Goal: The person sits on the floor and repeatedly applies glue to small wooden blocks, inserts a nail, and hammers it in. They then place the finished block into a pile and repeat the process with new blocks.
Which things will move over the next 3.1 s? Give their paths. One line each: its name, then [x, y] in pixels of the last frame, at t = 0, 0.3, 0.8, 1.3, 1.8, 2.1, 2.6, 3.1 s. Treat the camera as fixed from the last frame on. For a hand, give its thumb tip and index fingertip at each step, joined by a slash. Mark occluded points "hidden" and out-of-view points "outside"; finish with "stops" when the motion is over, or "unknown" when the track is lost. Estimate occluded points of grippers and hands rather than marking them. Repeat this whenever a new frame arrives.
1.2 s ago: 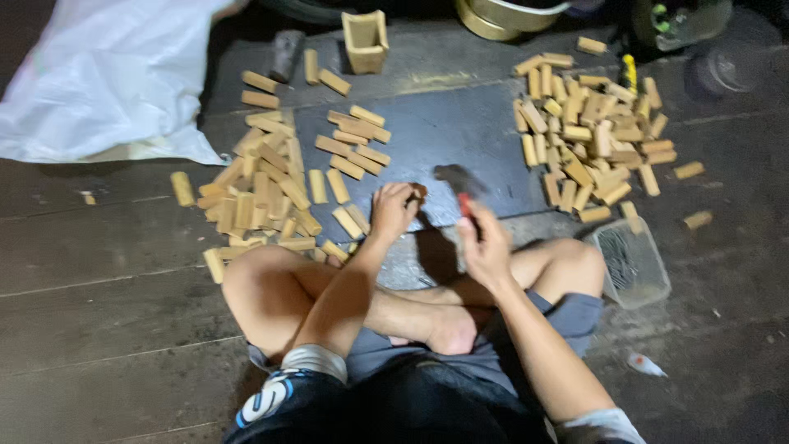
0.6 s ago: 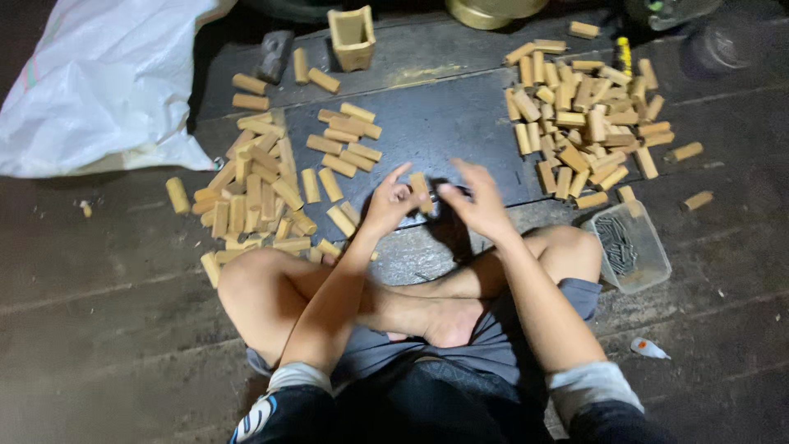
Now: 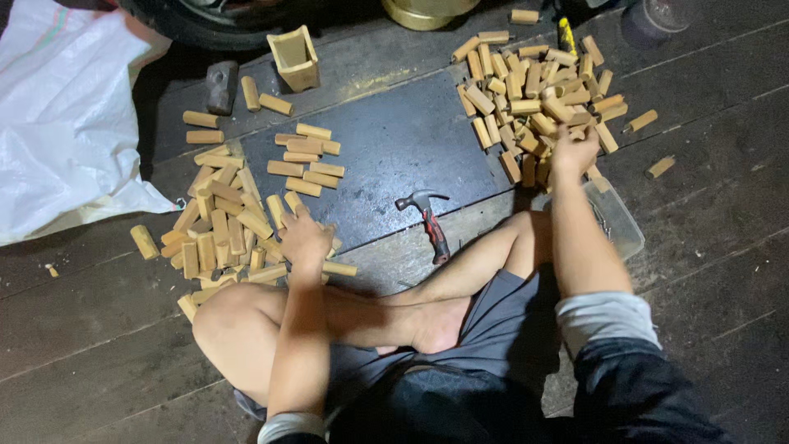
small wooden block: [558, 111] [551, 137] stops
small wooden block: [295, 202] [295, 202] [292, 203] [344, 202] [354, 218] [361, 209] [363, 212] [377, 216]
small white glue bottle: [634, 324] [634, 324] [634, 324] [634, 324] [634, 324] [634, 321] [617, 253] [384, 226]
left hand: [331, 225]/[305, 215] [336, 228]/[304, 214] [312, 226]/[300, 209] [358, 206]/[342, 192] [345, 227]/[346, 205] [370, 217]/[360, 207] [370, 218]/[364, 211] [373, 225]/[373, 211]
right hand: [563, 126]/[587, 125] [498, 168]/[495, 167] [451, 169]/[454, 165] [517, 222]/[519, 219] [603, 317]/[648, 338] [620, 308]/[634, 317] [607, 247]/[617, 250] [392, 229]/[392, 216]

